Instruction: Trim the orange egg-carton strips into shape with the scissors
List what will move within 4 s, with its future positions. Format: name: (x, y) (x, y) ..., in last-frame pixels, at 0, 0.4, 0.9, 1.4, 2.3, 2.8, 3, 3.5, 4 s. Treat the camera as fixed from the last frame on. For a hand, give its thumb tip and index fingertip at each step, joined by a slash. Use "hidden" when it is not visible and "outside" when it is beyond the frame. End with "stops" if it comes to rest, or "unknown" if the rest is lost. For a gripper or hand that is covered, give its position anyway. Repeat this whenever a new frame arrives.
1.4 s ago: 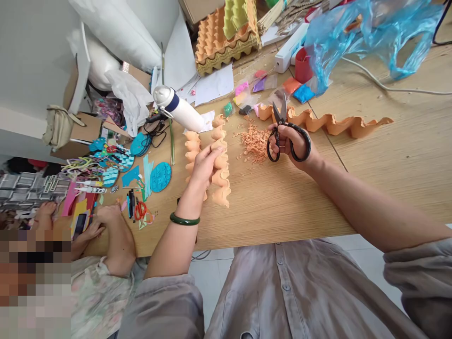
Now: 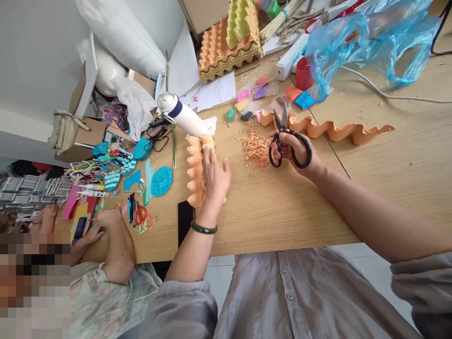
black-handled scissors: (284, 133) (289, 129) (288, 128) (297, 126) (302, 125) (274, 146) (272, 149) (270, 151) (268, 159)
orange egg-carton strip: (328, 129) (328, 129) (328, 129) (328, 129) (250, 60) (233, 136) (236, 141) (224, 148) (210, 151)
pile of orange carton shavings: (256, 149) (256, 149) (256, 138) stops
left hand: (225, 161)/(214, 146) (263, 225)/(275, 199) (254, 155)/(265, 148) (272, 135)/(281, 113) (247, 121)/(243, 117) (242, 150)/(249, 146) (242, 151)/(253, 147) (243, 163)/(242, 153) (236, 164)/(229, 154)
right hand: (275, 133)/(274, 138) (280, 130)/(278, 133) (282, 129)/(279, 132) (290, 125)/(284, 130) (296, 124)/(286, 123) (259, 158)/(263, 148) (258, 162)/(259, 152) (258, 158)/(259, 152) (255, 167)/(254, 157)

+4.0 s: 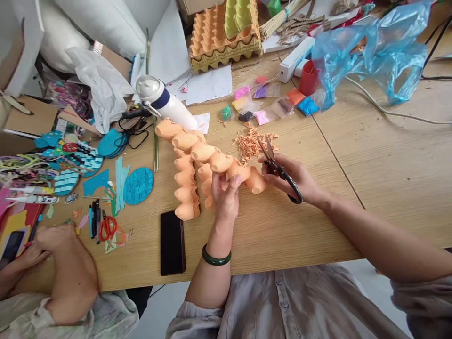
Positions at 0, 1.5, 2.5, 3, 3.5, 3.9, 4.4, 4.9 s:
black-handled scissors: (276, 169) (268, 181) (270, 182) (270, 182) (270, 184) (268, 183) (268, 185) (272, 177)
orange egg-carton strip: (210, 157) hidden (201, 155) (209, 158) (211, 157) (214, 156) (213, 157) (185, 159)
right hand: (262, 178)/(258, 165) (264, 182)/(264, 181) (262, 183)/(267, 186) (257, 196)/(262, 184) (258, 194)/(270, 192) (258, 202)/(263, 187) (259, 200)/(262, 188) (255, 190)/(264, 177)

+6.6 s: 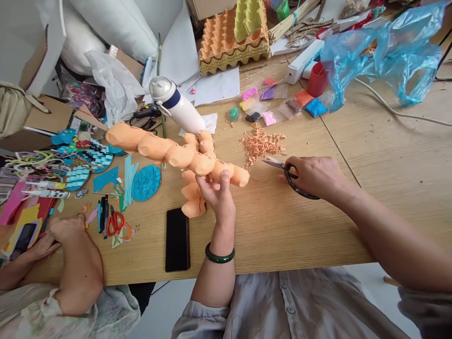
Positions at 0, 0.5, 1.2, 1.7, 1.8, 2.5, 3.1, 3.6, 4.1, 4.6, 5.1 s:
black-handled scissors: (285, 168) (283, 170) (283, 163) (276, 183) (275, 184) (275, 185) (280, 183) (281, 184) (280, 184) (283, 175) (291, 172)
orange egg-carton strip: (187, 159) (188, 160) (206, 156) (196, 160) (193, 161) (196, 159) (199, 161) (205, 161) (208, 160) (208, 157) (220, 161)
left hand: (226, 169)/(207, 160) (225, 168)/(207, 160) (232, 172)/(224, 158) (227, 176)/(216, 156) (229, 177)/(214, 156) (233, 173)/(215, 154) (222, 171)/(217, 157) (224, 171)/(223, 159) (225, 170)/(223, 157) (235, 170)/(225, 158) (251, 174)/(232, 162)
right hand: (280, 176)/(290, 169) (279, 180)/(288, 174) (270, 166)/(274, 169) (265, 192)/(270, 179) (266, 191)/(270, 179) (264, 192)/(275, 186) (275, 183)/(278, 198) (274, 189)/(286, 198) (275, 190)/(283, 200) (274, 175)/(276, 190) (266, 192)/(269, 169)

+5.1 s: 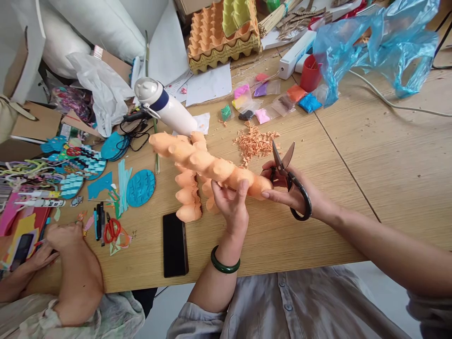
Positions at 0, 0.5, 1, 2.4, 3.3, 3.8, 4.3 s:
black-handled scissors: (285, 172) (292, 163) (294, 154) (284, 173) (288, 170) (277, 177) (281, 165)
orange egg-carton strip: (211, 165) (216, 162) (205, 180) (202, 178) (201, 181) (195, 185) (200, 186)
left hand: (243, 177)/(223, 165) (223, 175)/(230, 162) (225, 171)/(219, 163) (220, 172)/(210, 156) (223, 173)/(211, 158) (217, 172)/(206, 162) (239, 179)/(216, 158)
right hand: (259, 195)/(263, 169) (271, 180)/(269, 160) (289, 144)/(273, 158) (273, 181)/(276, 188) (271, 172)/(283, 184) (275, 159)/(264, 186) (277, 152)/(272, 170)

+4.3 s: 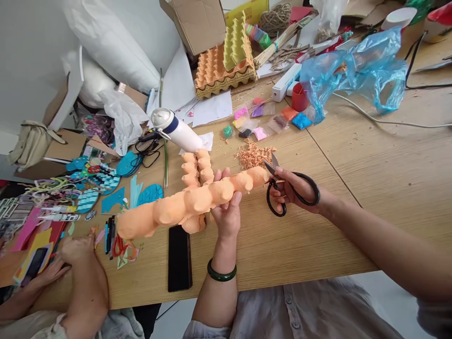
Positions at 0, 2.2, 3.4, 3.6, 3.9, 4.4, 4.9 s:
black-handled scissors: (276, 177) (268, 195) (266, 204) (266, 205) (268, 204) (267, 201) (267, 209)
orange egg-carton strip: (203, 198) (220, 172) (213, 180) (214, 180) (217, 181) (215, 177) (212, 177)
left hand: (238, 191)/(217, 173) (220, 185)/(230, 185) (228, 193)/(229, 187) unknown
right hand: (271, 166)/(269, 182) (271, 197)/(260, 189) (272, 204)/(258, 197) (273, 206)/(261, 200) (275, 207)/(267, 203) (266, 208)/(266, 203) (254, 219)/(272, 219)

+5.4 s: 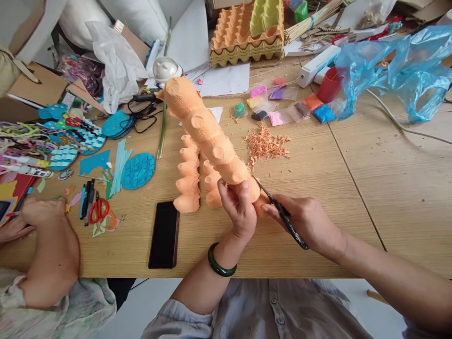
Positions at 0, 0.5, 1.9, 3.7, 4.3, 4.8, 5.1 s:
black-handled scissors: (277, 205) (277, 194) (273, 188) (275, 195) (274, 198) (276, 193) (284, 185)
orange egg-carton strip: (223, 154) (220, 152) (227, 154) (232, 159) (235, 160) (231, 158) (236, 158)
left hand: (245, 180)/(239, 180) (241, 177)/(235, 175) (233, 168)/(239, 167) (232, 167)/(240, 168) (234, 164)/(241, 168) (232, 164)/(238, 167) (241, 168)/(242, 164)
right hand: (264, 206)/(276, 215) (263, 204)/(279, 207) (275, 191)/(266, 181) (267, 206)/(275, 214) (265, 206)/(290, 214) (265, 204)/(284, 210) (270, 187)/(277, 200)

